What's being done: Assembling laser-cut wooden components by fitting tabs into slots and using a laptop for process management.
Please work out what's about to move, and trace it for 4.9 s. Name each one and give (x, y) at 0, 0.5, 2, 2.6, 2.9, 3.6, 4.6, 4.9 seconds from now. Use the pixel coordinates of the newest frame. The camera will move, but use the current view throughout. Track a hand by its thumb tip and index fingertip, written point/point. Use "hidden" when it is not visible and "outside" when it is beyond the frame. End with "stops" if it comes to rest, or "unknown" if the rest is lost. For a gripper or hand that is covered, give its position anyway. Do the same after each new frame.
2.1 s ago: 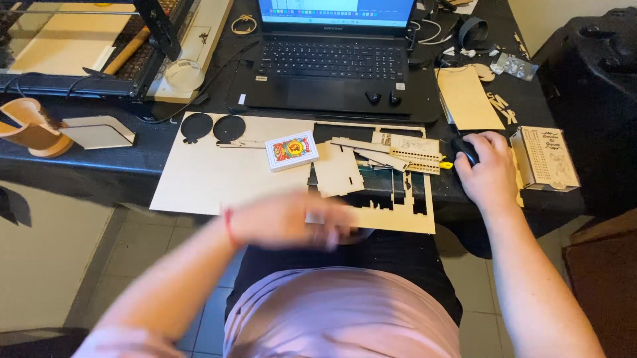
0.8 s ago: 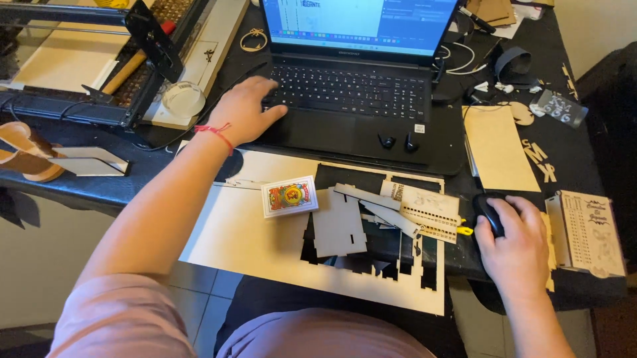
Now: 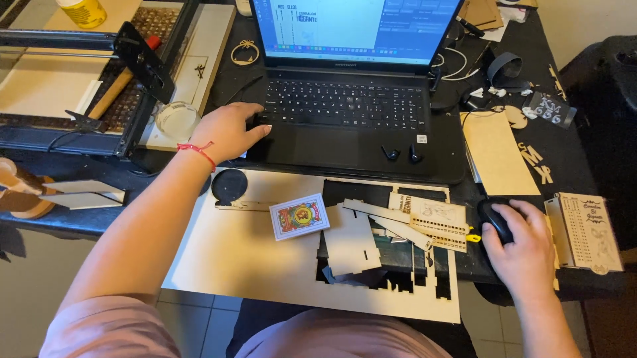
left hand: (267, 128)/(261, 109) (255, 113)/(267, 108) (261, 116)/(258, 89) (269, 155)/(270, 131) (268, 192)/(268, 165) (294, 204)/(299, 174) (372, 127)/(368, 97) (371, 125)/(364, 96)
right hand: (489, 229)/(495, 207) (376, 160)/(378, 127) (316, 120)/(332, 100) (491, 238)/(508, 212) (487, 227)/(501, 204) (487, 227)/(496, 201) (489, 229)/(492, 210) (487, 229)/(491, 210)

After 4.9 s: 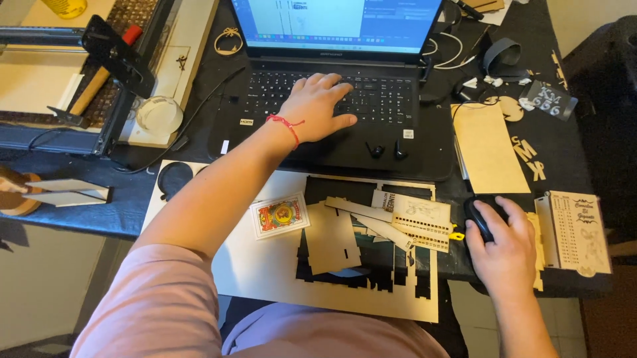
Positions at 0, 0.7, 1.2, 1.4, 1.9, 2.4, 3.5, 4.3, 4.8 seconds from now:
left hand: (355, 118)/(349, 86) (364, 117)/(358, 83) (390, 106)/(374, 76) (390, 106)/(375, 76) (393, 103)/(377, 77) (394, 104)/(377, 77) (394, 104)/(379, 71) stops
right hand: (472, 225)/(477, 205) (472, 223)/(480, 203) (473, 225)/(481, 203) (474, 226)/(479, 206) (474, 228)/(490, 207) (476, 228)/(485, 204) (475, 229)/(493, 199) (476, 226)/(492, 200) (476, 228)/(493, 212)

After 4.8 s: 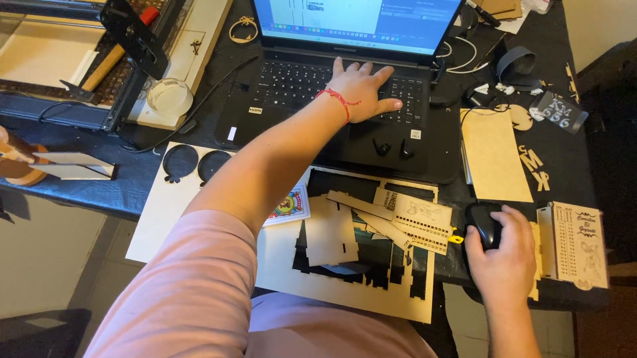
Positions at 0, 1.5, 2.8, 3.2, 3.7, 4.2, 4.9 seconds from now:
right hand: (475, 232)/(494, 217) (475, 230)/(490, 209) (475, 228)/(484, 211) (479, 229)/(484, 213) (476, 227)/(484, 209) (475, 228)/(481, 211) (477, 231)/(493, 204)

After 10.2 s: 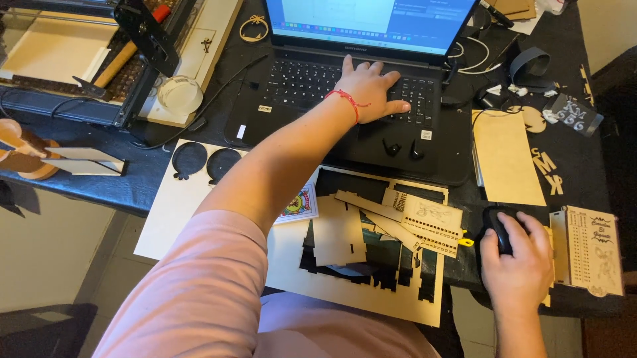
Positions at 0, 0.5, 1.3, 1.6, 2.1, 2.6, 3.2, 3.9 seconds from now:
left hand: (412, 104)/(398, 74) (412, 104)/(398, 76) (410, 104)/(398, 75) (410, 104)/(402, 68) (412, 96)/(402, 62) (364, 325)/(414, 280) (266, 311)/(269, 293) (264, 298)/(271, 281)

